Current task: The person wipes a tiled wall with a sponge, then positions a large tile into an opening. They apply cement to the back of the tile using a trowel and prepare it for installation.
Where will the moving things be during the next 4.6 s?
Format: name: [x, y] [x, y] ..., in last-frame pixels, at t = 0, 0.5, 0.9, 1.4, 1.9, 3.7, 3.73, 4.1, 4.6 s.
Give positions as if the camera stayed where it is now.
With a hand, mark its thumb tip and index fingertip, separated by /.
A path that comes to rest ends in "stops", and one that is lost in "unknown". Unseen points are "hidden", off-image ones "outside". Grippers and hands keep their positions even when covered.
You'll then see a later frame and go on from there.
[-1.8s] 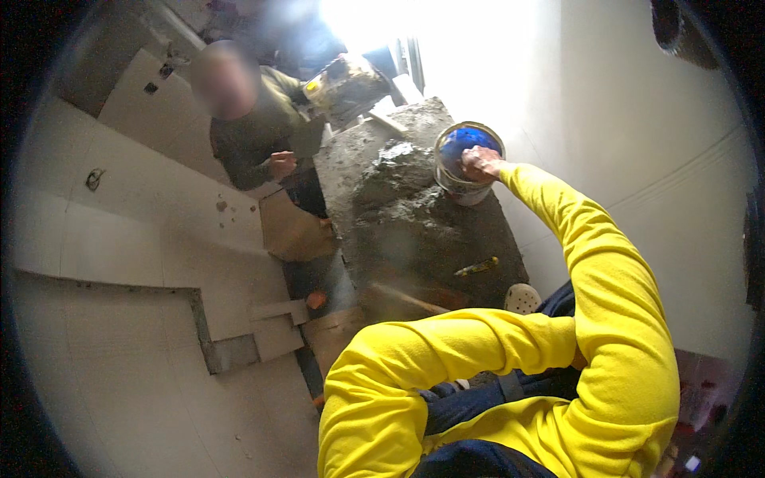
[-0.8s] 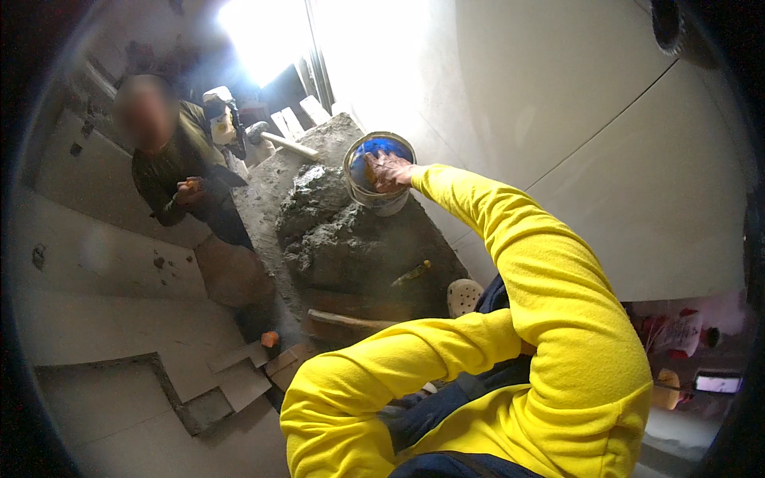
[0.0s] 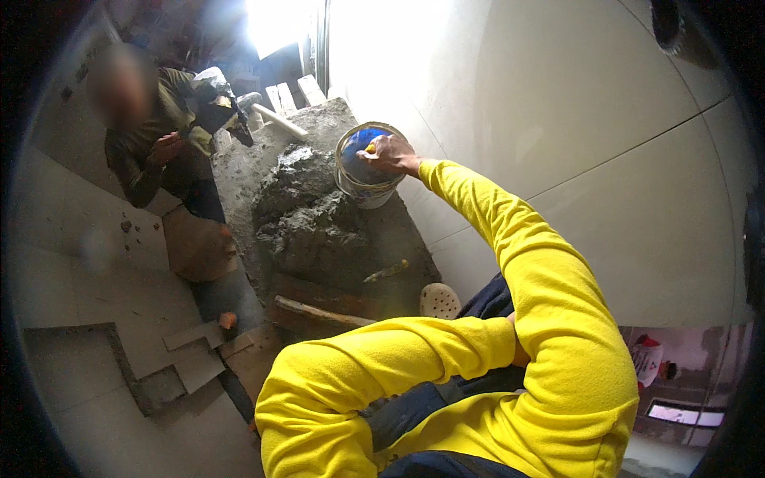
yellow sponge: [372, 149] [370, 160] [407, 74] [424, 109] [437, 107] [449, 122] [446, 143] [454, 170] [481, 191]
left hand: [538, 362]/[543, 352] [554, 359]/[562, 348] [579, 357]/[596, 341] [592, 361]/[614, 342] [596, 363]/[620, 345] [594, 386]/[627, 385] [595, 390]/[629, 388] [595, 380]/[626, 371] [591, 385]/[623, 368]
right hand: [372, 165]/[375, 154] [367, 168]/[374, 158] [404, 84]/[400, 65] [436, 114]/[438, 113] [441, 113]/[444, 111] [459, 144]/[462, 143] [463, 162]/[467, 160] [449, 191]/[449, 189] [488, 199]/[490, 198]

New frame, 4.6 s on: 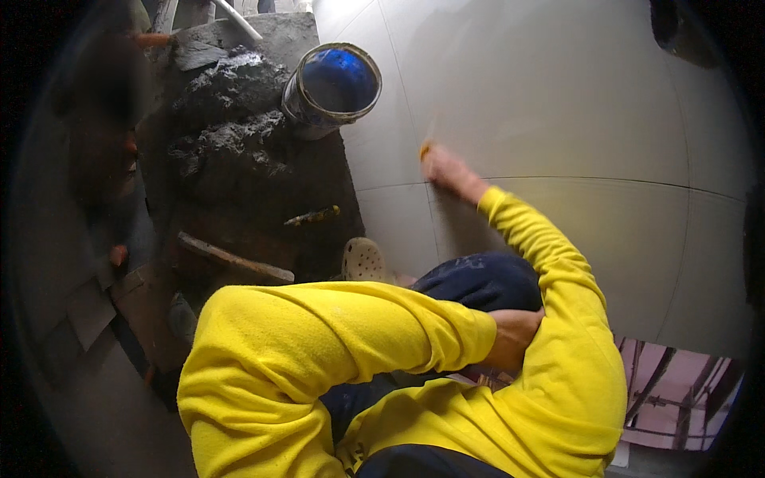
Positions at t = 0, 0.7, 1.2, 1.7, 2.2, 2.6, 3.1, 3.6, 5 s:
yellow sponge: [426, 151] [450, 126] [544, 14] [475, 69] [428, 83] outside outside outside [624, 148]
left hand: [533, 367]/[562, 356] [499, 358]/[510, 345] [492, 341]/[502, 332] [492, 342]/[501, 330] [513, 342]/[534, 336] [504, 344]/[524, 336] [496, 340]/[517, 329] [500, 337]/[522, 325] [492, 325]/[499, 313]
right hand: [431, 160]/[432, 160] [452, 141]/[452, 138] [525, 42]/[527, 34] [485, 78]/[482, 68] [425, 93]/[429, 93] [442, 15]/[439, 5] [421, 8]/[424, 2] outside [636, 160]/[640, 143]

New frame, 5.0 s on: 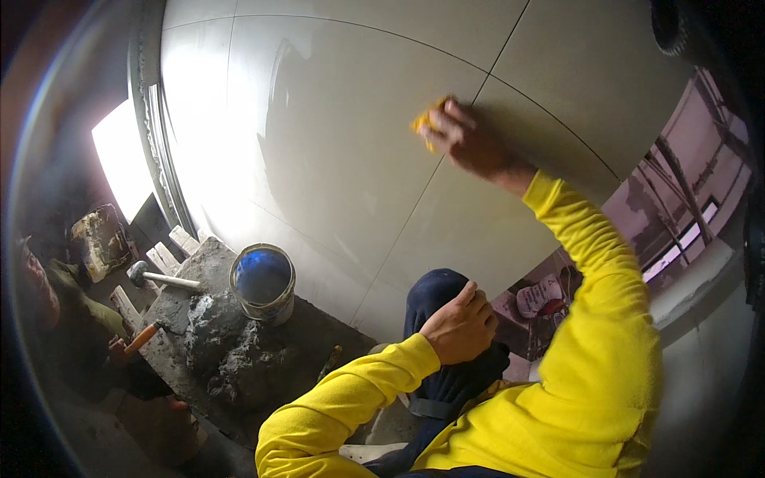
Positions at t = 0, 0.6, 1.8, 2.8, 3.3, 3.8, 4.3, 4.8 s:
yellow sponge: [430, 123] [396, 216] [369, 266] [398, 249] [409, 104] [394, 177] [407, 180] [426, 116]
left hand: [487, 328]/[486, 315] [487, 330]/[484, 320] [496, 348]/[492, 330] [488, 341]/[488, 324] [489, 338]/[486, 323] [485, 338]/[482, 325] [486, 331]/[482, 321] [490, 332]/[484, 322]
right hand: [447, 114]/[433, 104] [408, 217]/[400, 212] [369, 271]/[369, 268] [411, 252]/[406, 241] [410, 127]/[400, 112] [415, 186]/[406, 177] [421, 187]/[411, 179] [440, 136]/[430, 123]

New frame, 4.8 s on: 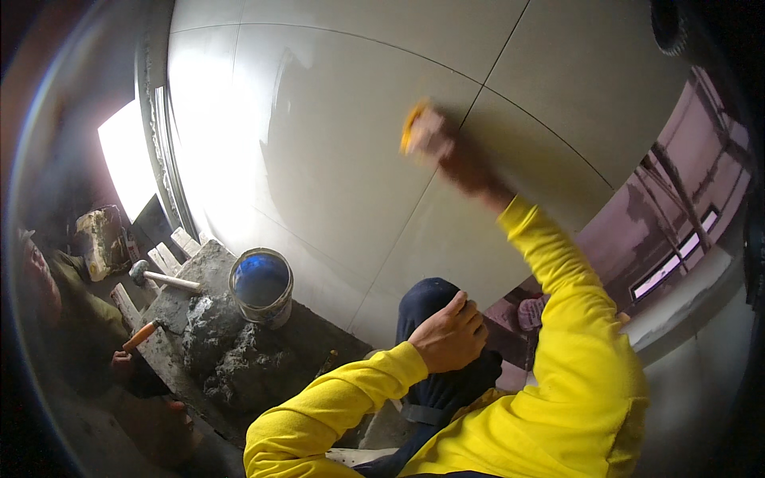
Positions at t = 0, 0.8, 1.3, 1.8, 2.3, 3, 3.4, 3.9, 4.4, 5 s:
yellow sponge: [414, 127] [408, 145] [463, 53] [462, 95] [411, 292] [441, 300] [585, 152] [574, 206] [594, 162] [464, 271]
left hand: [476, 339]/[470, 328] [475, 340]/[470, 328] [472, 339]/[467, 329] [472, 340]/[469, 328] [471, 347]/[469, 334] [465, 351]/[466, 334] [455, 346]/[456, 329] [458, 348]/[458, 330] [453, 350]/[454, 333] [444, 353]/[446, 337]
right hand: [427, 146]/[417, 134] [420, 150]/[412, 139] [464, 77]/[455, 56] [468, 119]/[455, 95] [405, 286]/[403, 279] [436, 314]/[432, 304] [580, 175]/[581, 160] [562, 228]/[566, 213] [585, 183]/[587, 169] [472, 284]/[467, 277]

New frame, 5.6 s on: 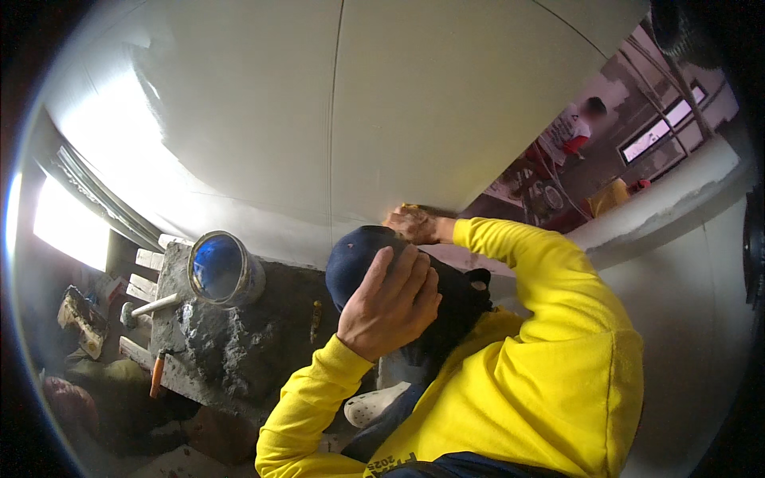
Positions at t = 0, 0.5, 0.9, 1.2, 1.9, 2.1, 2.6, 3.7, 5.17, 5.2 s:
yellow sponge: [406, 210] [392, 47] [376, 213] [462, 38] [475, 75] [452, 52] [546, 45] [203, 269] [217, 274] [216, 274]
left hand: [432, 294]/[428, 274] [431, 299]/[427, 278] [428, 302]/[424, 282] [425, 299]/[422, 279] [429, 298]/[423, 278] [434, 293]/[430, 273] [416, 296]/[412, 275] [442, 293]/[440, 266] [461, 266]/[466, 228] [460, 267]/[466, 229]
right hand: [396, 230]/[387, 223] [400, 80]/[388, 52] [385, 224]/[378, 219] [456, 72]/[443, 57] [470, 107]/[462, 90] [461, 79]/[449, 58] [527, 80]/[527, 53] [217, 269]/[200, 257] [228, 270]/[231, 269] [227, 270]/[229, 269]

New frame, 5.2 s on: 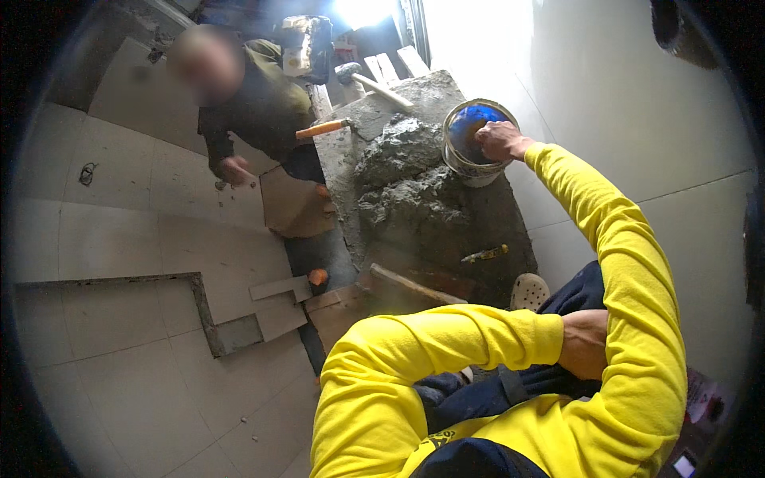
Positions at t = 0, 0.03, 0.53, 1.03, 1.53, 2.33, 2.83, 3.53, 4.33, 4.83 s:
left hand: [626, 381]/[653, 368] [625, 380]/[652, 368] [620, 394]/[647, 386] [608, 421]/[640, 404] [594, 424]/[629, 410] [578, 392]/[605, 393] [580, 349]/[607, 343] [570, 344]/[596, 338] [562, 344]/[587, 337] [562, 347]/[584, 341]
right hand: [487, 144]/[488, 146] [487, 143]/[487, 144] [488, 138]/[491, 137] [489, 139]/[487, 139] [491, 139]/[488, 138] [490, 138]/[490, 130] [494, 166]/[478, 148] [482, 159]/[481, 154] [502, 158]/[494, 151] [505, 164]/[496, 155]

